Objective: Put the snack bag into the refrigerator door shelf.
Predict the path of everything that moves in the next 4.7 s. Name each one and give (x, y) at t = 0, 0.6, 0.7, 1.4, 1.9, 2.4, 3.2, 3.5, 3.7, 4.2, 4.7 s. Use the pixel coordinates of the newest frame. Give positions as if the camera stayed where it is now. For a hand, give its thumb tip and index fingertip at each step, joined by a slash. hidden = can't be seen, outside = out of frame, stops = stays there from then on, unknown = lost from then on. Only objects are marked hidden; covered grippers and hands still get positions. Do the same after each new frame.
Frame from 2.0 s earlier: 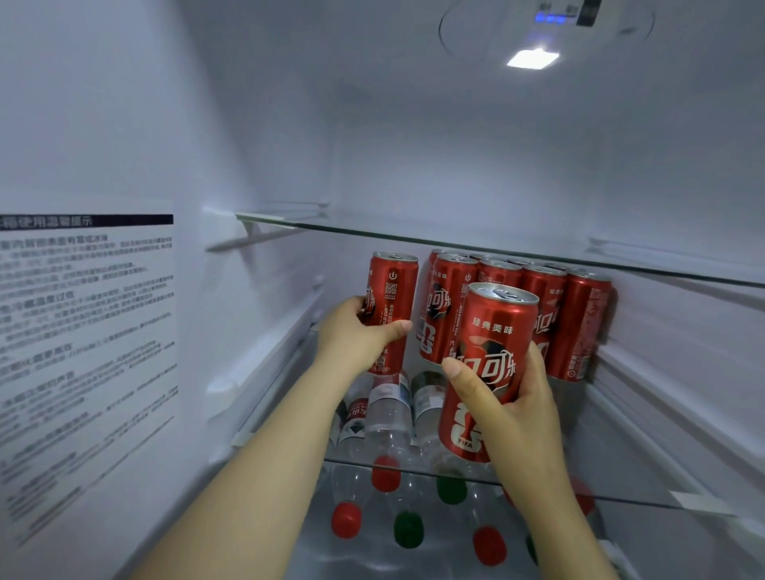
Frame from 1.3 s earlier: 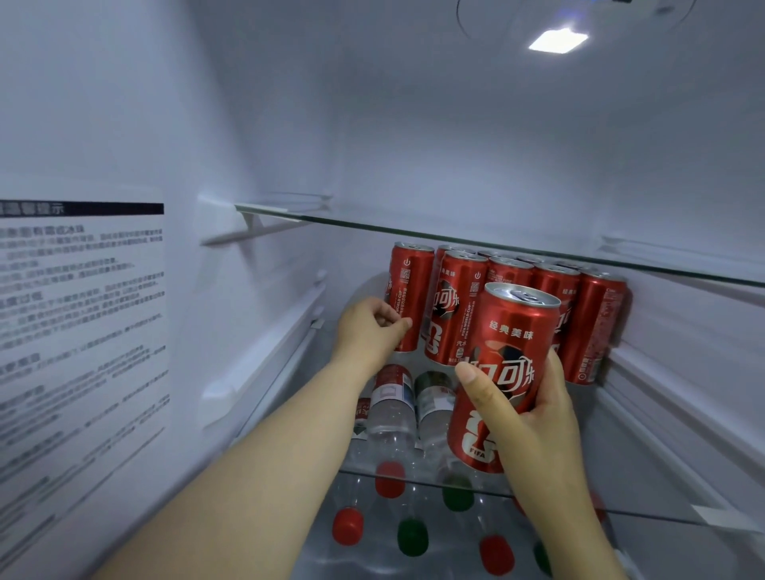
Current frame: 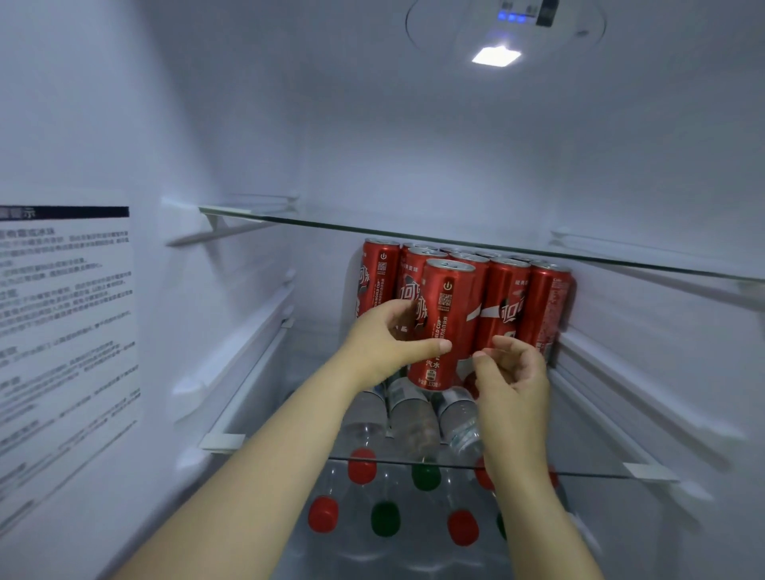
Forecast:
red Coca-Cola can: (442, 323) (381, 302) (381, 300) (375, 297) (375, 297) (375, 297) hidden hidden hidden hidden hidden
left hand: (452, 343)/(429, 303) (394, 313)/(363, 284) (394, 311)/(366, 284) (374, 320)/(355, 304) (374, 400)/(369, 375) outside unknown
right hand: (479, 351)/(490, 335) (441, 365)/(453, 347) (435, 369)/(447, 351) (424, 377)/(434, 354) (451, 400)/(450, 378) outside unknown

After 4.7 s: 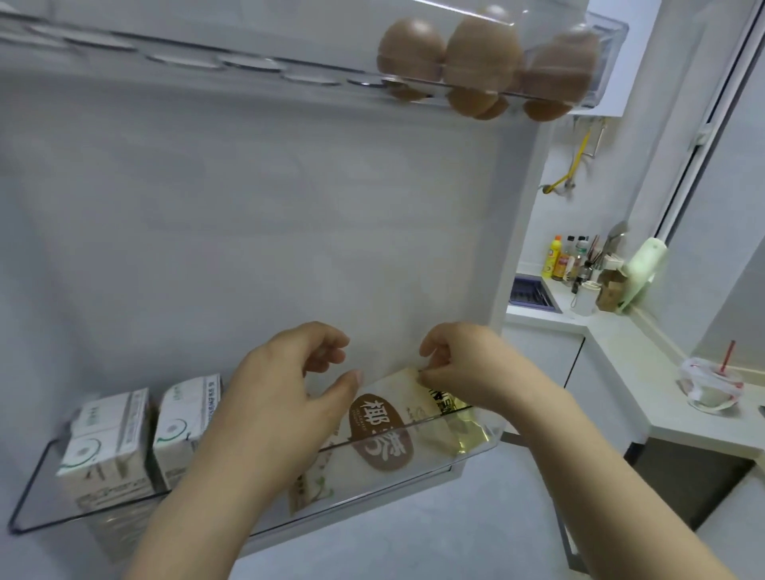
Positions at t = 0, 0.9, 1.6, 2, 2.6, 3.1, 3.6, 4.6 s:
cream coconut snack bag: (371, 437) (298, 419) (206, 419) (219, 427) (219, 427) hidden hidden hidden
left hand: (361, 369)/(358, 339) (243, 387)/(239, 364) (50, 393)/(42, 365) (63, 396)/(52, 358) outside/(654, 549) unknown
right hand: (423, 373)/(419, 351) (336, 338)/(333, 315) (197, 361)/(212, 365) (254, 370)/(263, 367) outside unknown

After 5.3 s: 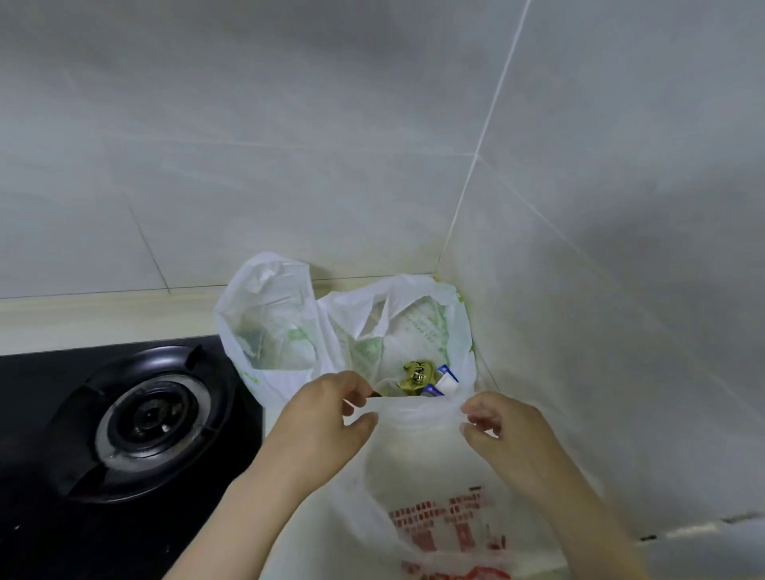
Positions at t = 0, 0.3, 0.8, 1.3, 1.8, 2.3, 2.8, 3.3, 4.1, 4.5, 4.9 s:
gold foil snack packet: hidden (385, 389) (385, 389) (385, 389) (394, 389) (398, 366) (378, 329) (350, 326) hidden hidden hidden
gold foil snack packet: (417, 375) (417, 375) (417, 375) (414, 371) (417, 373) (444, 345) (450, 315) (448, 282) hidden hidden hidden
left hand: (376, 410)/(376, 393) (378, 375)/(378, 362) (390, 364)/(382, 350) (395, 408)/(381, 374) (392, 387)/(384, 397) (383, 367)/(393, 370) (357, 328)/(361, 317) (312, 337)/(317, 319) unknown
right hand: (461, 430)/(457, 414) (455, 389)/(450, 382) (429, 363)/(427, 351) (401, 375)/(413, 350) (410, 381)/(415, 356) (430, 354)/(445, 324) (425, 327)/(452, 288) (418, 312)/(448, 243) unknown

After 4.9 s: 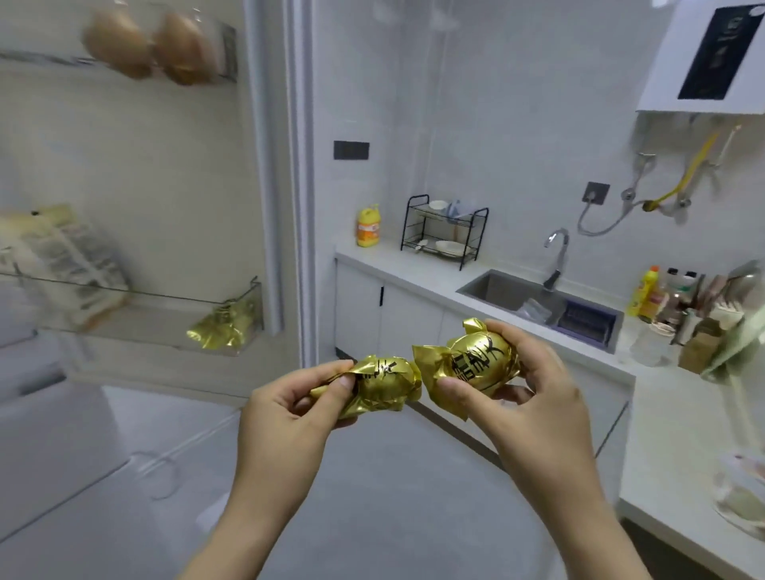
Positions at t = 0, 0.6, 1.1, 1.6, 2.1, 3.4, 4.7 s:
gold foil snack packet: (380, 384) (165, 295) (112, 244) (144, 273) (127, 292) (127, 292) hidden
gold foil snack packet: (473, 365) (262, 276) (179, 241) (172, 233) (191, 262) (139, 290) hidden
left hand: (346, 380)/(356, 367) (142, 307)/(152, 291) (132, 245)/(134, 237) (166, 261)/(171, 264) (160, 258)/(168, 268) (248, 273)/(260, 258) unknown
right hand: (438, 392)/(477, 331) (254, 313)/(275, 254) (189, 275)/(218, 229) (186, 269)/(208, 224) (190, 287)/(210, 250) (299, 303)/(296, 285) unknown

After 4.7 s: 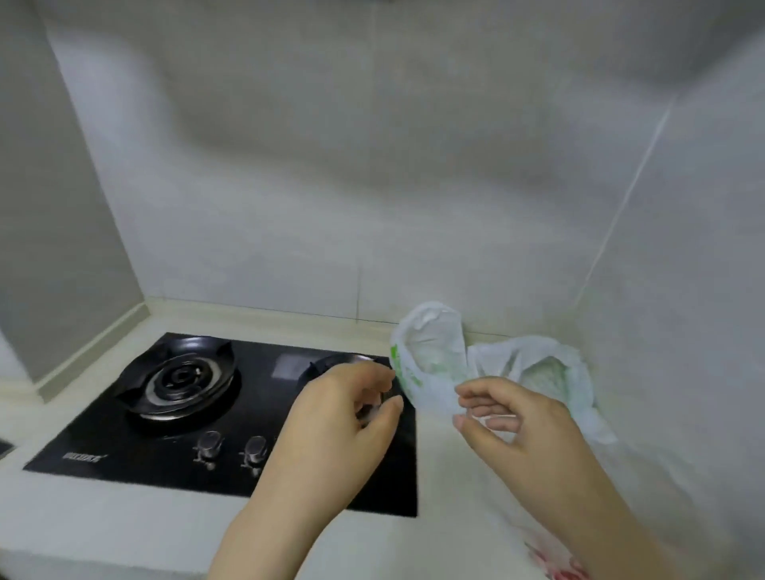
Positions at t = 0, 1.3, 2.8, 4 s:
small blue and gold butter packs: hidden (571, 413) (555, 443) (555, 442)
small blue and gold butter packs: hidden (578, 401) (581, 429) (562, 412)
left hand: (398, 395)/(402, 370) (542, 385)/(543, 384) (547, 440)/(542, 429) (556, 434)/(548, 427)
right hand: (454, 422)/(449, 398) (586, 409)/(577, 403) (581, 441)/(580, 425) (559, 413)/(560, 405)

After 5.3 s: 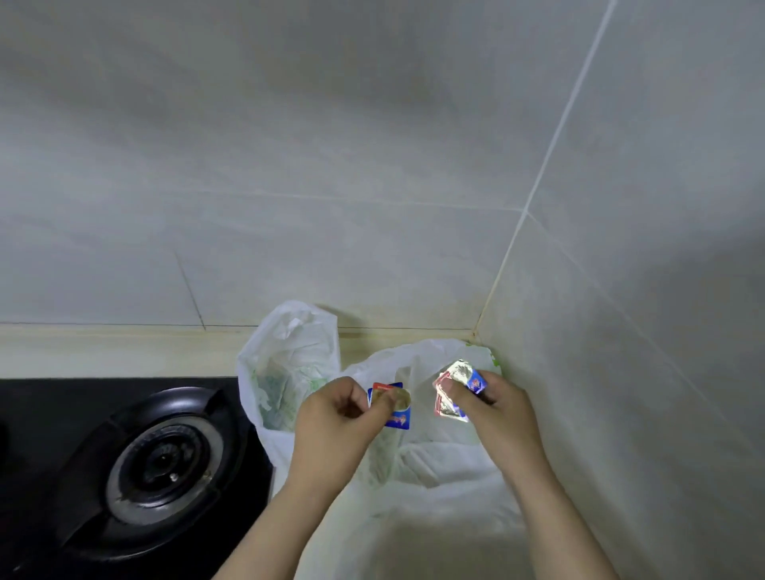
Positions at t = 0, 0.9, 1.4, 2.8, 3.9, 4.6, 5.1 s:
small blue and gold butter packs: (391, 405) outside hidden hidden hidden hidden hidden
small blue and gold butter packs: (459, 390) (85, 390) hidden hidden hidden hidden hidden
left hand: (391, 394)/(360, 421) outside unknown
right hand: (446, 382)/(451, 396) (27, 419)/(7, 392) unknown

